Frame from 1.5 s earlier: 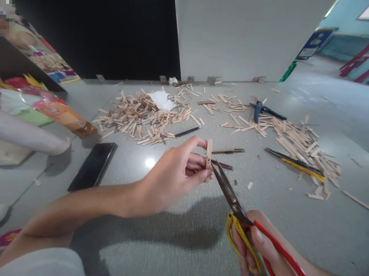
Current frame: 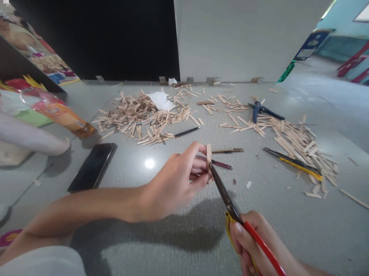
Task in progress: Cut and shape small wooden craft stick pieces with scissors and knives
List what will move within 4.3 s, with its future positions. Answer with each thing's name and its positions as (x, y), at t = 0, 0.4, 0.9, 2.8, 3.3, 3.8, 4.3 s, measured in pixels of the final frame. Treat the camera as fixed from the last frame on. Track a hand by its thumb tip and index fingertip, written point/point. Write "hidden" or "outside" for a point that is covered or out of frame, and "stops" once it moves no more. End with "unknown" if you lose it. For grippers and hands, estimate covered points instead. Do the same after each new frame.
scissors with red and yellow handles: (236, 217) (236, 217) (239, 216) hidden (245, 216) (245, 215) (244, 208)
left hand: (214, 175)/(209, 164) (213, 175)/(210, 164) (210, 174)/(212, 160) (207, 174)/(216, 171) (202, 174)/(216, 177) (198, 176)/(211, 181) (203, 173)/(214, 164)
right hand: (231, 220)/(238, 249) (230, 220)/(242, 254) (239, 221)/(243, 247) unknown

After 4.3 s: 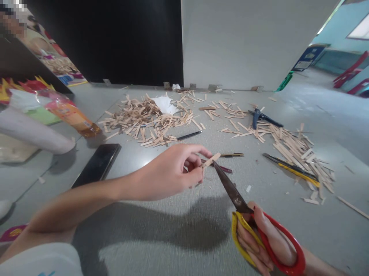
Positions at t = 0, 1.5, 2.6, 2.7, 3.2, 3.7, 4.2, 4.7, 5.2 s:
scissors with red and yellow handles: (244, 210) (242, 220) (243, 218) (242, 218) (243, 217) (244, 210) (239, 214) (249, 197) (256, 160)
wooden craft stick: (208, 163) (212, 165) (209, 164) (209, 164) (207, 165) (203, 152) (213, 161) (211, 154) (206, 159)
left hand: (206, 174)/(216, 166) (214, 176)/(220, 171) (209, 175)/(214, 177) (209, 176)/(212, 179) (199, 175)/(202, 182) (204, 164)/(205, 164) (213, 165)/(211, 170) (203, 153)/(207, 161) (209, 161)/(200, 163)
right hand: (249, 204)/(251, 248) (246, 236)/(243, 254) (242, 222)/(252, 261) (242, 219)/(252, 260) (249, 203)/(264, 265) (252, 213)/(242, 245) (248, 229)/(238, 252) (240, 197)/(244, 219) (255, 167)/(259, 173)

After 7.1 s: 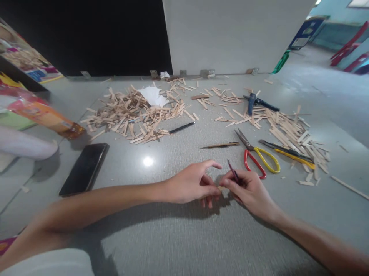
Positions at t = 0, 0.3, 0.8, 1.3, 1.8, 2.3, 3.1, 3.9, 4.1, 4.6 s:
wooden craft stick: (219, 187) (220, 181) (217, 171) (200, 154) (200, 161) (204, 163) (203, 163) (203, 165) (203, 165) (187, 143)
maroon utility knife: (234, 173) (236, 169) (238, 162) (216, 142) (204, 154) (207, 146) (205, 146) (204, 147) (204, 147) (200, 155)
left hand: (224, 194)/(225, 173) (225, 182)/(219, 172) (222, 175)/(215, 176) (194, 156)/(195, 162) (197, 165)/(194, 173) (201, 167)/(197, 171) (200, 170)/(203, 163) (200, 174)/(199, 170) (200, 173)/(200, 169) (187, 148)/(189, 160)
right hand: (218, 179)/(222, 186) (219, 176)/(225, 185) (220, 163)/(227, 175) (221, 148)/(216, 161) (208, 164)/(208, 166) (212, 155)/(217, 166) (210, 154)/(216, 166) (213, 156)/(216, 171) (213, 156)/(215, 169) (210, 163)/(206, 161)

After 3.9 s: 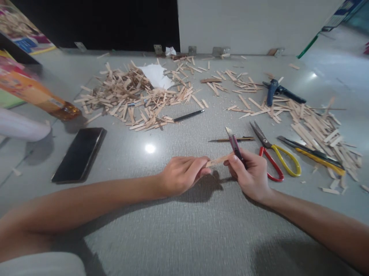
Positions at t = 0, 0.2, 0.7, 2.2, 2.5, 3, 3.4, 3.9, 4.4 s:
wooden craft stick: (213, 162) (213, 162) (196, 134) (202, 142) (202, 142) (201, 138) (197, 136) (199, 136) (200, 137)
maroon utility knife: (235, 146) (235, 147) (219, 155) (216, 158) (215, 158) (215, 155) stops
left hand: (210, 174)/(208, 167) (210, 172)/(209, 166) (196, 140)/(196, 154) (202, 147)/(193, 159) (203, 147)/(195, 158) (208, 143)/(202, 159) (204, 140)/(202, 151) (206, 143)/(202, 153) (206, 141)/(201, 156)
right hand: (228, 153)/(228, 169) (229, 153)/(226, 168) (221, 160)/(217, 157) (219, 163)/(208, 151) (217, 162)/(205, 150) (218, 160)/(207, 149) (217, 162)/(205, 149) stops

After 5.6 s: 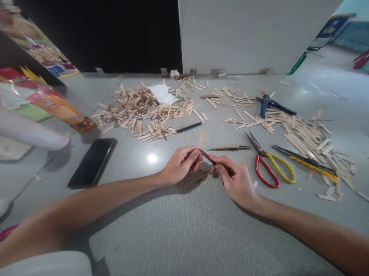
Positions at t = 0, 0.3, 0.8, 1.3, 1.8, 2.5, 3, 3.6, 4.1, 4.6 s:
wooden craft stick: (200, 146) (201, 146) (213, 163) (213, 165) (212, 166) (213, 166) (213, 161) (198, 146) (200, 148) (202, 147)
maroon utility knife: (212, 161) (218, 157) (229, 157) (225, 157) (221, 157) (222, 156) (227, 153) (214, 163) (213, 165) (213, 167)
left hand: (206, 149)/(200, 163) (205, 150)/(203, 162) (208, 163)/(210, 166) (209, 165)/(207, 169) (201, 169)/(206, 171) (201, 169)/(205, 171) (207, 164)/(207, 168) (201, 153)/(196, 158) (202, 155)/(196, 161) (206, 154)/(198, 159)
right hand: (215, 164)/(206, 158) (218, 163)/(213, 153) (219, 159)/(222, 170) (217, 159)/(219, 170) (215, 162)/(219, 173) (216, 161)/(219, 173) (219, 158)/(221, 166) (216, 168)/(206, 163) (215, 171)/(205, 163) (216, 171)/(203, 158)

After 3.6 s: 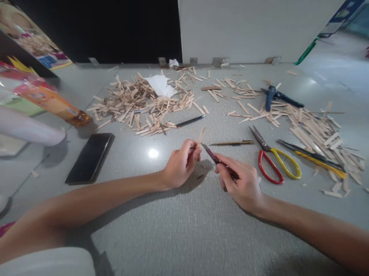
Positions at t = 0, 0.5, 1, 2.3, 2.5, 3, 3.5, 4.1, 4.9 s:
wooden craft stick: (199, 141) (201, 143) (203, 142) (202, 142) (199, 140) (202, 140) (204, 144) (211, 155) (206, 143)
maroon utility knife: (216, 159) (215, 161) (215, 163) (215, 156) (212, 161) (221, 151) (220, 151) (229, 155) (225, 148)
left hand: (202, 148)/(197, 154) (203, 151)/(197, 156) (207, 149)/(198, 155) (206, 145)/(199, 154) (207, 145)/(195, 151) (203, 145)/(201, 148) (201, 144)/(199, 154) (205, 155)/(212, 155) (203, 144)/(202, 155)
right hand: (218, 164)/(207, 158) (217, 167)/(206, 159) (218, 167)/(204, 153) (216, 162)/(205, 151) (215, 165)/(205, 154) (221, 156)/(213, 148) (219, 156)/(214, 150) (218, 158)/(222, 158) (228, 153)/(219, 150)

